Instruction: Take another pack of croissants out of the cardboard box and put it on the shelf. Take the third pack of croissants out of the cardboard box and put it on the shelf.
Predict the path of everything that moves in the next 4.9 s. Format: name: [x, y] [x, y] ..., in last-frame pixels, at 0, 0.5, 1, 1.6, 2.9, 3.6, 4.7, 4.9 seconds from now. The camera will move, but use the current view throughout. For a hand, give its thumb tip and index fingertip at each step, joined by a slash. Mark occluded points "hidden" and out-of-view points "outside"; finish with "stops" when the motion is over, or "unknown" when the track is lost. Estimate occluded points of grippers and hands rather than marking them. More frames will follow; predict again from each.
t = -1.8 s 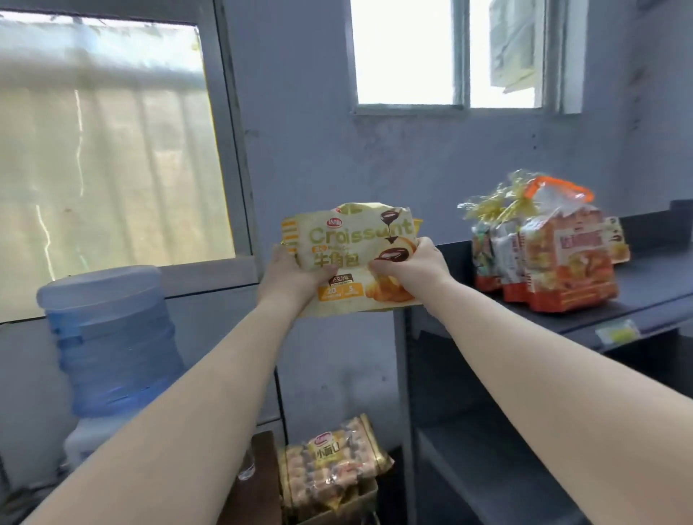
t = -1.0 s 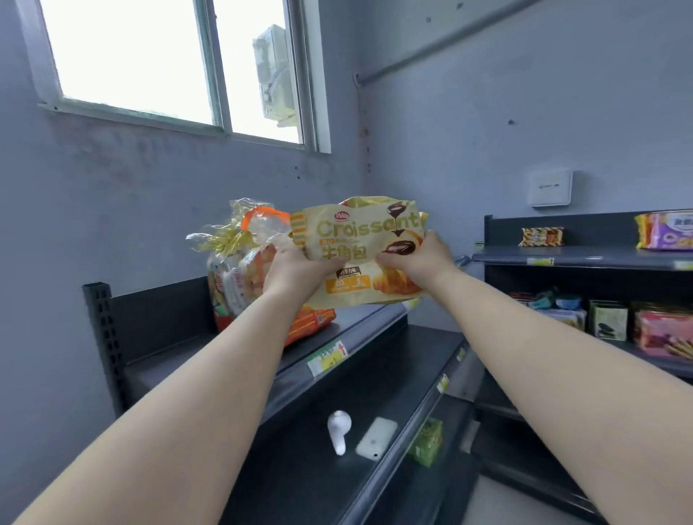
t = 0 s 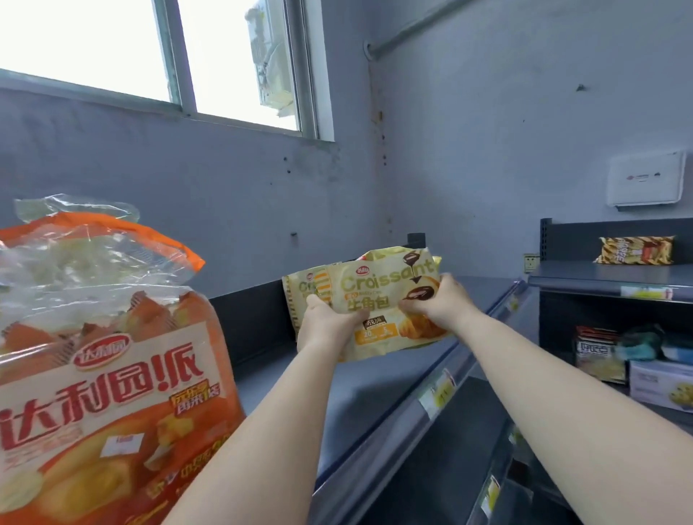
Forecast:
yellow croissant pack: [377, 303] [342, 297] stops
left hand: [369, 306]/[331, 303] [337, 301]/[311, 297] [331, 315]/[311, 310] [301, 230]/[291, 220] unknown
right hand: [397, 301]/[427, 284] [356, 294]/[363, 282] [348, 304]/[353, 286] [330, 229]/[329, 222] unknown

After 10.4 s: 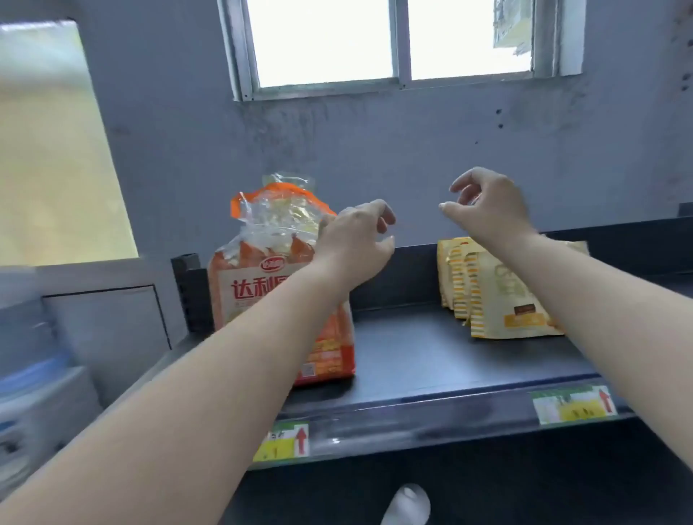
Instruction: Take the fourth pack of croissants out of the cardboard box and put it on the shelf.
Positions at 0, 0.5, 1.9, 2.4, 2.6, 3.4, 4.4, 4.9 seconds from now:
left hand: [389, 228]/[391, 217] outside outside outside outside outside outside outside/[84, 414]
right hand: [441, 202]/[448, 191] outside outside outside outside outside outside outside

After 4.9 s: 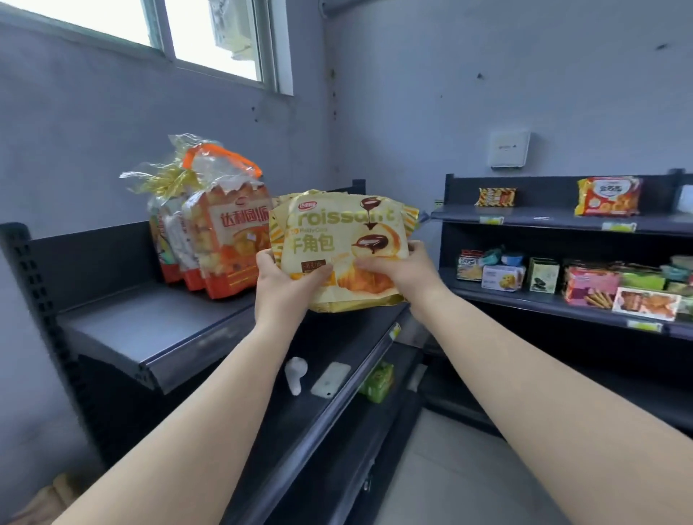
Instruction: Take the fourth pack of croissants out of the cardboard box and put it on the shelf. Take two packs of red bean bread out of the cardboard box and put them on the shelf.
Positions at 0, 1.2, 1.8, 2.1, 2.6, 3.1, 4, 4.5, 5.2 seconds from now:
yellow croissant pack: [341, 250] [361, 207] [351, 214] [353, 214] [372, 210] hidden hidden hidden hidden
left hand: [329, 261]/[288, 250] [357, 213]/[329, 209] [346, 222]/[326, 219] [346, 220]/[323, 220] [326, 199]/[323, 200] [101, 388]/[84, 390] unknown
right hand: [352, 260]/[383, 242] [369, 213]/[370, 206] [353, 220]/[349, 211] [354, 216]/[364, 199] [339, 191]/[340, 189] [161, 354]/[147, 350] unknown

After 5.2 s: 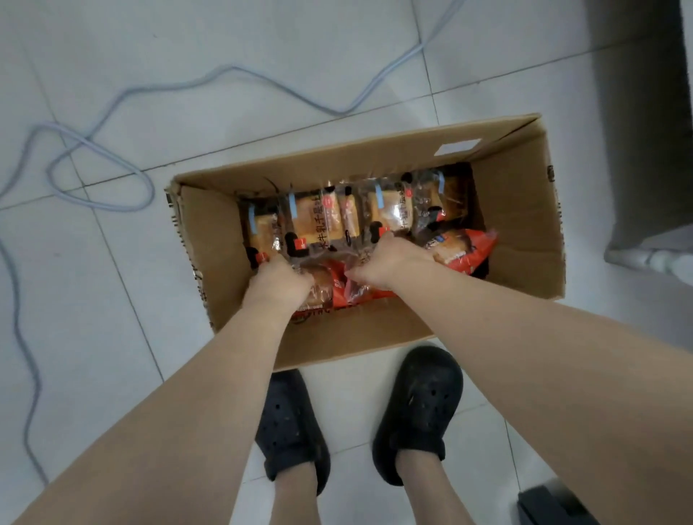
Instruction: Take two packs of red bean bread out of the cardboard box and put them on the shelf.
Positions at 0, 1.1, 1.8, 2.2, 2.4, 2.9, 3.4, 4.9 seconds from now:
red bean bread pack: [316, 287] [328, 298] hidden hidden hidden hidden hidden hidden
red bean bread pack: [370, 284] [418, 269] hidden hidden hidden hidden hidden hidden
left hand: [308, 269]/[291, 262] [332, 285]/[296, 290] unknown
right hand: [344, 271]/[384, 240] [377, 256]/[418, 242] unknown

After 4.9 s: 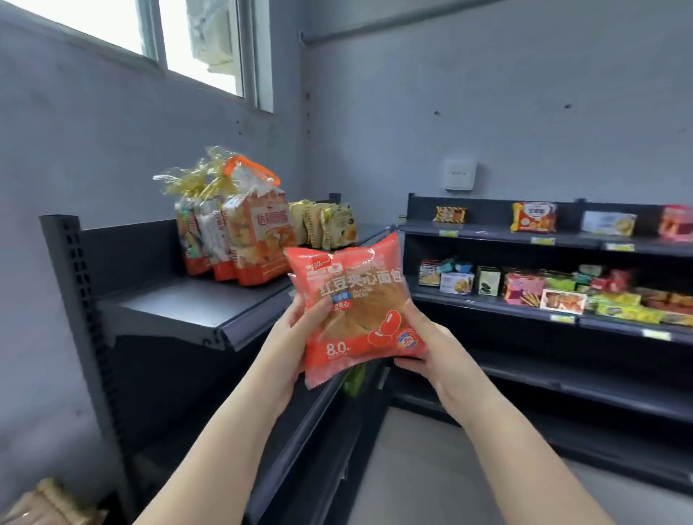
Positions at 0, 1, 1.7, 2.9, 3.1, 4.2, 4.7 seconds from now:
red bean bread pack: [352, 314] [453, 250] [426, 232] [375, 205] [361, 201] [336, 212] [338, 212]
red bean bread pack: [355, 306] [457, 246] [429, 228] [379, 201] [365, 198] [339, 217] [341, 217]
left hand: [335, 305]/[338, 290] [453, 240]/[448, 237] [424, 225]/[422, 222] [378, 198]/[370, 197] [366, 195]/[355, 193] [344, 216]/[330, 213] [346, 213]/[330, 214]
right hand: [404, 303]/[373, 313] [472, 242]/[463, 243] [440, 223]/[435, 225] [387, 200]/[381, 203] [371, 198]/[367, 200] [345, 219]/[334, 217] [347, 217]/[337, 214]

